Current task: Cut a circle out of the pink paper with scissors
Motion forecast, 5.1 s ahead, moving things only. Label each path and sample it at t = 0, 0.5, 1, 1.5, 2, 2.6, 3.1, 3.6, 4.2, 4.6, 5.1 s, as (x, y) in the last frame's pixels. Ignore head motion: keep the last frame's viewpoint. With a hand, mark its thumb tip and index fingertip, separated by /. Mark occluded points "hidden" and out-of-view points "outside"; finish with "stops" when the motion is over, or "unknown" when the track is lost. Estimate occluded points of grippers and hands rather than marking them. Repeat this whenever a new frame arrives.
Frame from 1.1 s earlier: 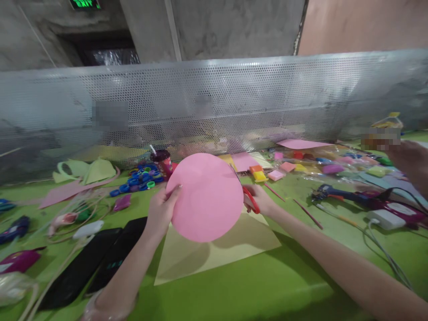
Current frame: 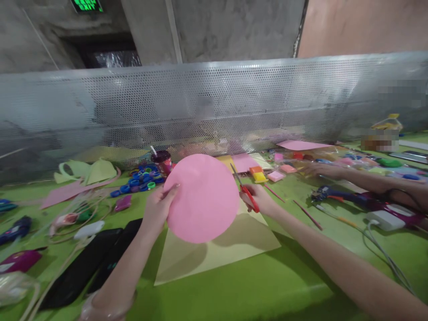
pink paper circle: (201, 198) (208, 234) (208, 243) (208, 242) (207, 243) (207, 244) (206, 244) (205, 245) (205, 247) stops
red-handled scissors: (242, 187) (249, 190) (247, 196) (247, 197) (248, 198) stops
left hand: (180, 186)/(180, 184) (197, 202)/(199, 204) (199, 205)/(202, 206) stops
right hand: (241, 195)/(246, 198) (250, 198)/(253, 197) (251, 206)/(253, 205) (251, 207)/(250, 208) (251, 207)/(253, 206) (251, 207)/(251, 207) (251, 206)/(255, 206) (252, 206)/(256, 205) (252, 207)/(254, 207) stops

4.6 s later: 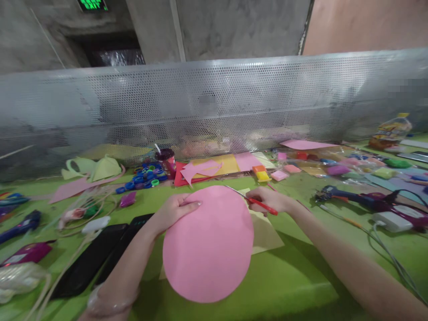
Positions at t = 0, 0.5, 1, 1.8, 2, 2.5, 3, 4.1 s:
pink paper circle: (209, 244) (209, 245) (208, 246) (204, 250) (204, 249) (203, 250) (199, 241) (214, 201)
red-handled scissors: (251, 199) (250, 199) (250, 199) (250, 202) (249, 202) (250, 201) (254, 199) (254, 178)
left hand: (202, 203)/(206, 207) (203, 204)/(206, 205) (202, 204)/(206, 205) (200, 205)/(204, 207) (200, 205)/(205, 205) (199, 205)/(205, 204) (193, 200)/(199, 196) (195, 194)/(195, 194)
right hand: (253, 207)/(257, 207) (252, 206)/(258, 207) (252, 207)/(258, 207) (254, 206)/(260, 208) (254, 207)/(260, 208) (252, 206)/(259, 207) (258, 209)/(257, 202) (242, 186)/(247, 188)

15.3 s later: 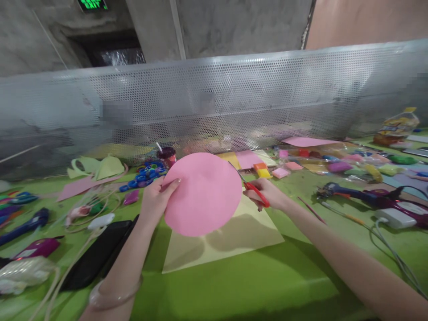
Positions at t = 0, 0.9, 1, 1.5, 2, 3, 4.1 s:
pink paper circle: (202, 194) (204, 197) (205, 198) (205, 199) (203, 198) (202, 185) (204, 185)

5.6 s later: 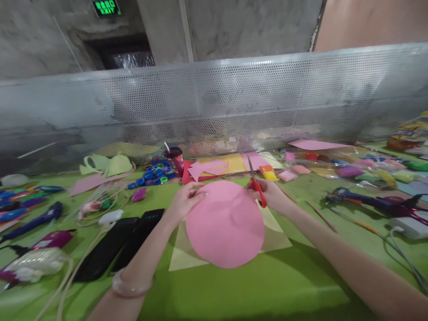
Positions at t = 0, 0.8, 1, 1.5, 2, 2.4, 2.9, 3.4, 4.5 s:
pink paper circle: (225, 224) (220, 205) (215, 195) (211, 190) (211, 190) (210, 190) (211, 190) (209, 189) (206, 192)
red-handled scissors: (254, 181) (259, 179) (259, 178) (249, 190) (250, 191) (249, 191) (251, 190) (249, 190) (250, 186)
left hand: (207, 193)/(206, 186) (203, 189)/(204, 186) (195, 183)/(195, 180) (187, 179)/(184, 176) (187, 179)/(185, 176) (187, 179)/(185, 177) (187, 178)/(185, 177) (185, 178)/(183, 179) (183, 177)/(180, 174)
right hand: (247, 194)/(249, 192) (245, 188)/(251, 188) (249, 183)/(253, 189) (246, 200)/(248, 202) (245, 203)/(248, 204) (246, 203)/(249, 203) (247, 202)/(250, 205) (247, 202)/(249, 205) (243, 197)/(245, 199)

